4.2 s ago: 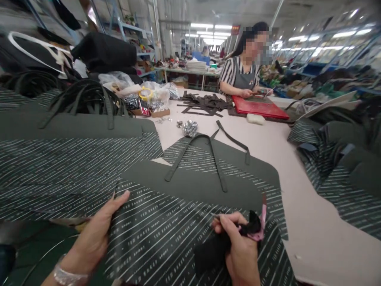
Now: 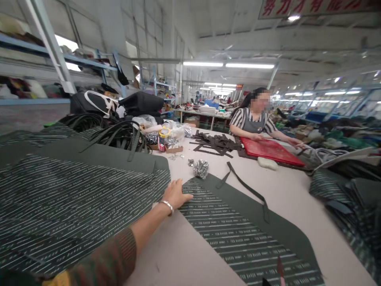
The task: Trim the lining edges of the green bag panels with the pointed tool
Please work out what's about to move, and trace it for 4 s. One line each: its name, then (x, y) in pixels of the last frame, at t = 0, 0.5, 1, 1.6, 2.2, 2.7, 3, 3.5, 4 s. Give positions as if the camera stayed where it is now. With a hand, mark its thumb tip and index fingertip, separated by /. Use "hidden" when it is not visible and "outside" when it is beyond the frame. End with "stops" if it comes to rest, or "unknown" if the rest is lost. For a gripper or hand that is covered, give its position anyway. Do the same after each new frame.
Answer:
green bag panel with striped lining: (241, 226) (254, 243) outside outside outside outside outside outside outside
left hand: (190, 192)/(186, 182) (204, 202)/(200, 201) (143, 260)/(140, 233) (172, 276)/(173, 261) outside outside outside outside outside

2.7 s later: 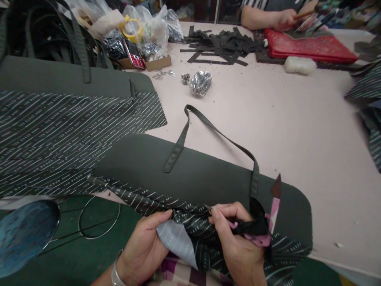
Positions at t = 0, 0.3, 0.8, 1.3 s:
pink pointed tool wrapped in black cloth: (258, 227) (255, 226) (247, 227) (262, 231)
left hand: (175, 210)/(179, 205) (175, 212)/(186, 198) (173, 213)/(182, 194) (173, 213)/(184, 197)

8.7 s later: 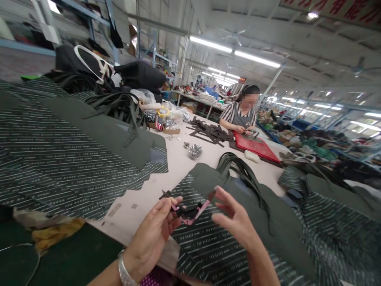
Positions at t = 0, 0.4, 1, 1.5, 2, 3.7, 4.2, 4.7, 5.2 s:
pink pointed tool wrapped in black cloth: (189, 212) (227, 255) (246, 278) (270, 269) hidden (226, 270) (249, 267) (250, 272) (245, 282)
green bag panel with striped lining: (235, 230) (235, 230) (235, 230) (235, 230) (232, 231) (205, 254) (204, 252) (203, 248) (194, 254)
left hand: (174, 199)/(175, 203) (212, 234)/(214, 239) unknown
right hand: (214, 212)/(217, 188) (196, 253)/(208, 220) (217, 263)/(216, 250) (243, 246)/(233, 250) unknown

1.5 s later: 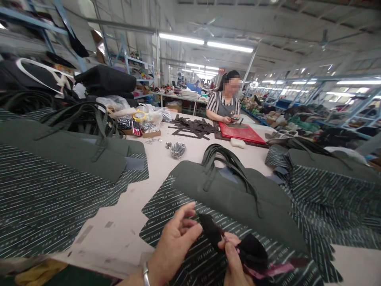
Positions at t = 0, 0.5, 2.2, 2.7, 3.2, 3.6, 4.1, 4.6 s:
pink pointed tool wrapped in black cloth: (255, 257) hidden (206, 274) (233, 262) (236, 266) (230, 279) (223, 279) (218, 279)
green bag panel with striped lining: (226, 225) (222, 224) (196, 253) (195, 250) (195, 246) (185, 254) (180, 255) (179, 256)
left hand: (198, 219)/(194, 204) (183, 202)/(178, 203) (161, 235)/(164, 237) (170, 239)/(170, 233) (188, 230)/(186, 233) (177, 233)/(180, 239) (171, 236)/(176, 246) (171, 237)/(175, 244)

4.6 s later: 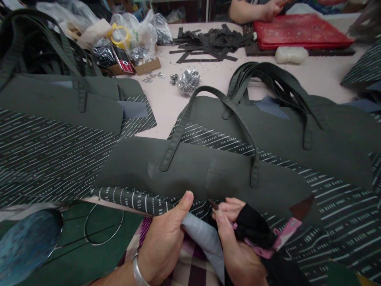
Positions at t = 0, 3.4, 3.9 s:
pink pointed tool wrapped in black cloth: (261, 234) (275, 206) (278, 210)
green bag panel with striped lining: (205, 199) (33, 163) (33, 163)
green bag panel with striped lining: (280, 151) (218, 201) (227, 191)
left hand: (193, 190)/(199, 194) (140, 183)/(139, 179) (198, 173)/(206, 178)
right hand: (218, 214)/(216, 220) (240, 195)/(232, 205) (242, 194)/(236, 207)

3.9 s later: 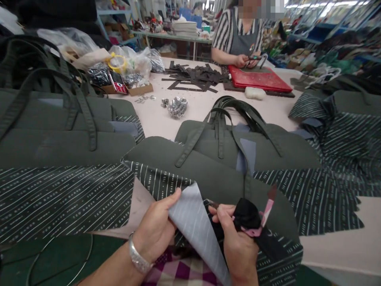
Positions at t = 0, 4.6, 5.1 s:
pink pointed tool wrapped in black cloth: (249, 219) hidden (295, 236)
green bag panel with striped lining: (211, 207) (37, 167) (37, 167)
green bag panel with striped lining: (274, 169) (256, 183) (213, 218)
left hand: (184, 189)/(191, 194) (198, 150)/(197, 148) (153, 165)/(143, 162)

